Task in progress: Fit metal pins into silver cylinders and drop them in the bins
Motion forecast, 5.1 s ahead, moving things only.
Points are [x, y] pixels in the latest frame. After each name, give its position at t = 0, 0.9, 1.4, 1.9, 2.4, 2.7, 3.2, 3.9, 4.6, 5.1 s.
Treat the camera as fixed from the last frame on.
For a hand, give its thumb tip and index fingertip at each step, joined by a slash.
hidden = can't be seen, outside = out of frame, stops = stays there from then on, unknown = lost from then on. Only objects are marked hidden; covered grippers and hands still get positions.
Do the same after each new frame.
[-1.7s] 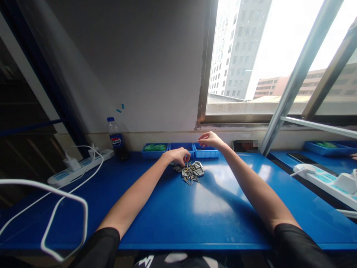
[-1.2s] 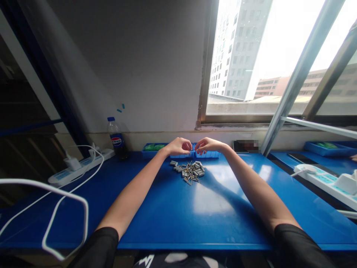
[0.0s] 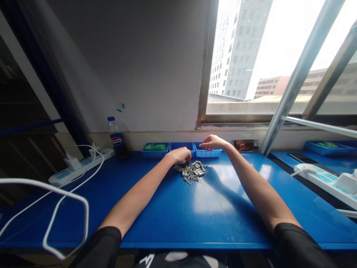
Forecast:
left hand: [183, 163]/[189, 164] [194, 150]/[195, 148] [194, 151]/[191, 150] [186, 166]/[189, 162] [185, 163]/[190, 161] [193, 153]/[194, 150] [194, 149]/[193, 146] [185, 166]/[190, 164] [190, 157]/[193, 154] [195, 153]/[193, 146]
right hand: [199, 147]/[205, 149] [199, 156]/[197, 155] [196, 151]/[196, 154] [201, 146]/[206, 149] [198, 148]/[204, 150] [199, 154]/[199, 154] [197, 152]/[198, 154] [199, 145]/[206, 149] [197, 151]/[201, 152] [196, 152]/[197, 155]

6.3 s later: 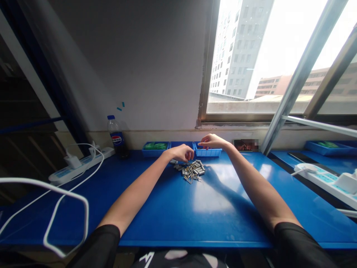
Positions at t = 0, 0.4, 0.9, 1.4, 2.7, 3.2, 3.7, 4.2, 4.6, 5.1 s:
small metal pin: [189, 160] [195, 149] [196, 149] hidden hidden hidden hidden hidden hidden hidden
small metal pin: hidden hidden hidden hidden hidden hidden hidden [189, 159] [195, 150] [195, 148]
left hand: [186, 162]/[192, 161] [195, 152]/[196, 146] [192, 151]/[193, 147] [183, 163]/[189, 163] [193, 157]/[193, 154] [185, 164]/[191, 164] [185, 163]/[190, 162] [185, 161]/[191, 160] [193, 151]/[193, 150] [195, 150]/[193, 150]
right hand: [198, 146]/[202, 148] [199, 155]/[197, 153] [198, 150]/[201, 154] [199, 148]/[206, 151] [197, 148]/[202, 152] [201, 145]/[207, 148] [199, 147]/[206, 149] [199, 147]/[205, 150] [201, 156]/[199, 155] [197, 147]/[199, 153]

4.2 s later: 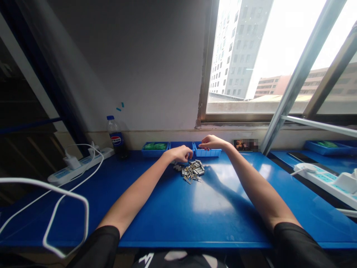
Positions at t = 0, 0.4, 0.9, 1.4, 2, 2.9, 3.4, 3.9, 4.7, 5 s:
small metal pin: [189, 159] [195, 150] [195, 148] hidden hidden hidden hidden hidden hidden hidden
small metal pin: hidden hidden hidden hidden hidden [194, 151] [200, 140] hidden hidden hidden
small metal pin: hidden hidden hidden hidden hidden hidden hidden hidden [193, 148] [201, 140]
left hand: [184, 161]/[190, 161] [192, 151]/[193, 150] [195, 151]/[193, 150] [184, 165]/[189, 164] [180, 165]/[186, 163] [194, 153]/[192, 150] [179, 165]/[183, 163] [180, 164]/[185, 163] [192, 152]/[193, 147] [188, 162]/[191, 160]
right hand: [199, 148]/[205, 150] [200, 156]/[199, 155] [197, 148]/[199, 153] [199, 142]/[206, 147] [197, 146]/[204, 149] [196, 153]/[197, 156] [198, 140]/[205, 145] [196, 142]/[203, 146] [194, 149]/[197, 155] [200, 141]/[203, 145]

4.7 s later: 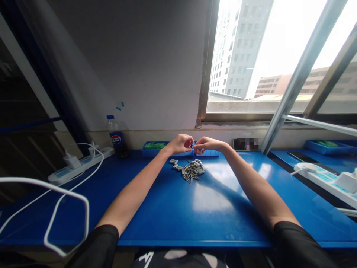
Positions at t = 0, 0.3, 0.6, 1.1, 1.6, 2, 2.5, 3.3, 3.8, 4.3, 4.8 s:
small metal pin: [192, 147] [201, 139] hidden hidden hidden hidden hidden hidden hidden hidden hidden
small metal pin: hidden hidden hidden hidden hidden hidden hidden hidden hidden [190, 161] [191, 148]
left hand: [192, 151]/[193, 146] [188, 162]/[191, 160] [185, 164]/[189, 164] [190, 156]/[194, 153] [192, 152]/[193, 144] [193, 151]/[193, 147] [189, 163]/[196, 161] [186, 163]/[188, 163] [189, 159]/[194, 160] [187, 164]/[189, 163] [188, 151]/[189, 150]
right hand: [194, 149]/[197, 154] [200, 140]/[203, 145] [199, 140]/[203, 145] [195, 144]/[202, 147] [196, 150]/[196, 153] [193, 150]/[196, 154] [200, 141]/[204, 144] [198, 143]/[203, 146] [197, 144]/[202, 147] [195, 145]/[201, 148] [194, 148]/[192, 150]

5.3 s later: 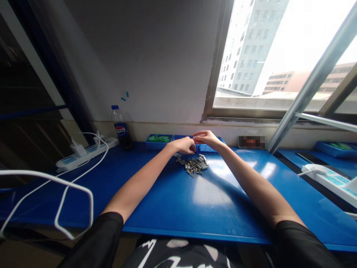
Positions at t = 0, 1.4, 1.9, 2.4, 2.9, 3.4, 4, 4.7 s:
small metal pin: hidden hidden hidden hidden [193, 155] [198, 145] hidden hidden
left hand: [193, 154]/[196, 154] [193, 151]/[195, 149] [194, 147]/[195, 145] [192, 160]/[196, 160] [191, 158]/[195, 157] [198, 147]/[197, 144] [189, 157]/[190, 154] [189, 154]/[197, 152]
right hand: [193, 138]/[193, 137] [200, 147]/[199, 146] [200, 145]/[200, 145] [206, 132]/[207, 134] [202, 137]/[203, 138] [202, 149]/[198, 148] [205, 138]/[209, 140] [203, 140]/[206, 141]

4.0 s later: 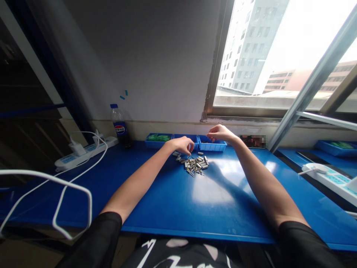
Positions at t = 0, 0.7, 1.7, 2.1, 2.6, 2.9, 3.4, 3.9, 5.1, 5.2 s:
small metal pin: hidden [195, 150] [200, 141] [208, 134] hidden hidden hidden hidden hidden hidden
small metal pin: hidden hidden hidden hidden [196, 151] [199, 141] [202, 137] hidden hidden hidden
left hand: [189, 156]/[190, 153] [189, 153]/[197, 151] [202, 143]/[197, 144] [196, 155]/[194, 154] [195, 153]/[195, 152] [199, 144]/[197, 140] [197, 145]/[196, 143] [198, 156]/[204, 158] [194, 140]/[195, 137] [191, 138]/[192, 136]
right hand: [205, 137]/[209, 139] [203, 139]/[206, 140] [203, 144]/[201, 144] [207, 134]/[211, 137] [202, 140]/[208, 143] [201, 141]/[203, 146] [202, 138]/[205, 141] [203, 135]/[209, 139] [198, 144]/[199, 148] [197, 146]/[200, 148]

